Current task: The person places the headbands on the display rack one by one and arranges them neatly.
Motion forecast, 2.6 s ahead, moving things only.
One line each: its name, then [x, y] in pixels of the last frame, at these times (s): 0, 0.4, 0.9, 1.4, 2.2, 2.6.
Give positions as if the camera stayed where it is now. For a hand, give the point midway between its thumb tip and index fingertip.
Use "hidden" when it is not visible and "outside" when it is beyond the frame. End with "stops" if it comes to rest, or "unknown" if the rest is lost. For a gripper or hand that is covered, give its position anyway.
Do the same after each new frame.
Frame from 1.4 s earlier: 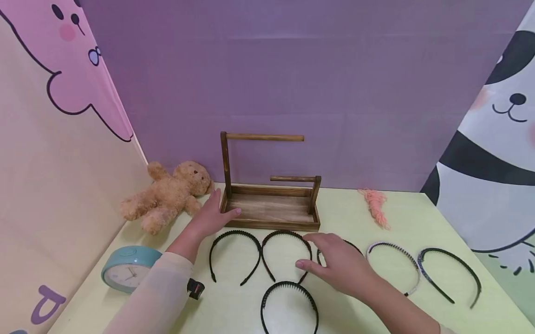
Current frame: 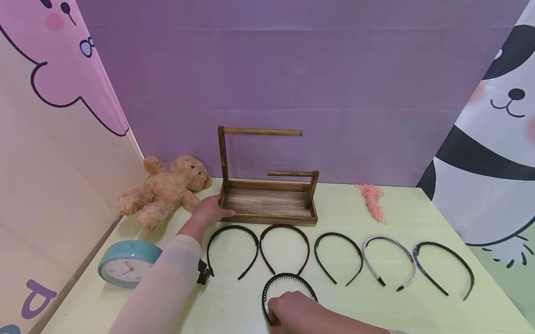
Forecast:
black toothed headband: [287, 276] [279, 266] [280, 235] [306, 173] [308, 135] [302, 136]
right hand: [287, 320] [293, 302] [299, 262] [315, 204] [317, 160] [310, 157]

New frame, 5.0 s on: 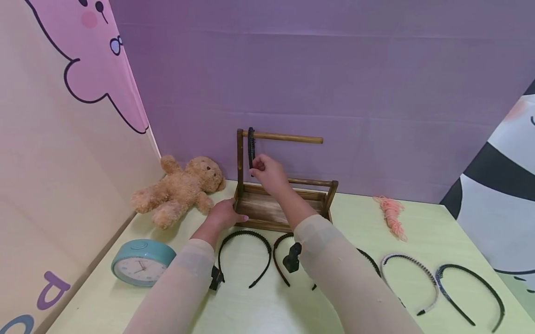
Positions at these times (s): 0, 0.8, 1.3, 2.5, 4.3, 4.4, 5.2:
blue beaded headband: [468, 270] [468, 270] [468, 270] [468, 270] [472, 264] [474, 260] [436, 202]
right hand: [262, 168] [273, 168] [307, 175] [424, 230] [463, 273] [463, 265] [417, 213]

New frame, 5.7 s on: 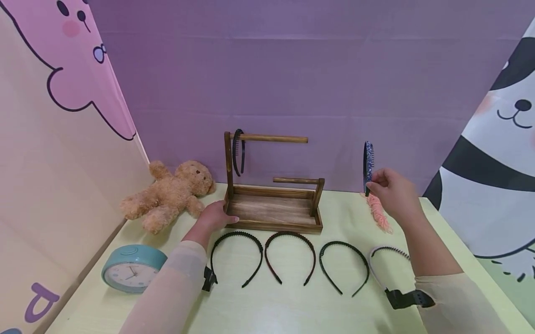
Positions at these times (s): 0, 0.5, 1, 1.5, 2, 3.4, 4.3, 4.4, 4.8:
blue beaded headband: [369, 163] [343, 147] [313, 143] [288, 143] [268, 145] [253, 150] stops
right hand: [375, 181] [350, 165] [324, 160] [299, 160] [280, 163] [265, 168] [293, 164] [302, 164] [342, 169]

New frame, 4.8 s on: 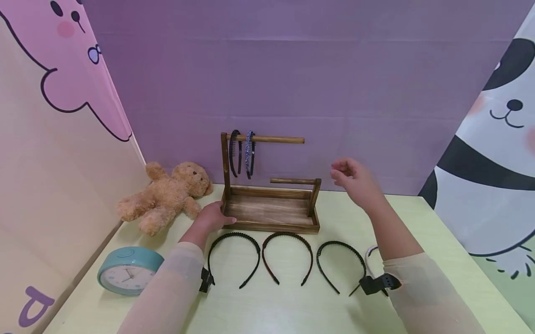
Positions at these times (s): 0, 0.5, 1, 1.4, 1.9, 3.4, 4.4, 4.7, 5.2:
pale pink headband: [370, 250] [370, 250] [370, 250] [374, 265] [374, 267] [366, 176] [312, 139] [296, 138] [274, 142]
right hand: [338, 169] [378, 190] [383, 222] [379, 248] [377, 256] [365, 189] [319, 156] [306, 155] [285, 158]

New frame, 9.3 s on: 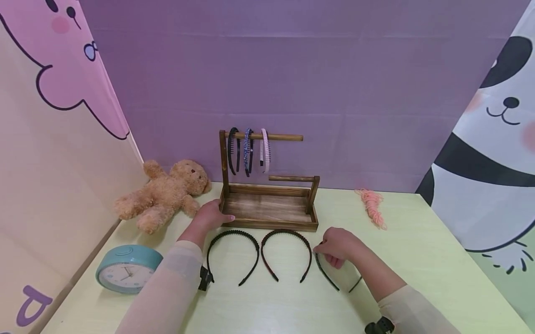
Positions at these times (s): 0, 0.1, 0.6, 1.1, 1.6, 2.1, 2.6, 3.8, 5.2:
dark gray toothed headband: [319, 261] [323, 261] [333, 246] [342, 207] [343, 169] [331, 137] [302, 137] [285, 149] [285, 148]
right hand: [329, 251] [330, 252] [341, 243] [350, 215] [349, 180] [336, 155] [310, 152] [296, 161] [279, 247]

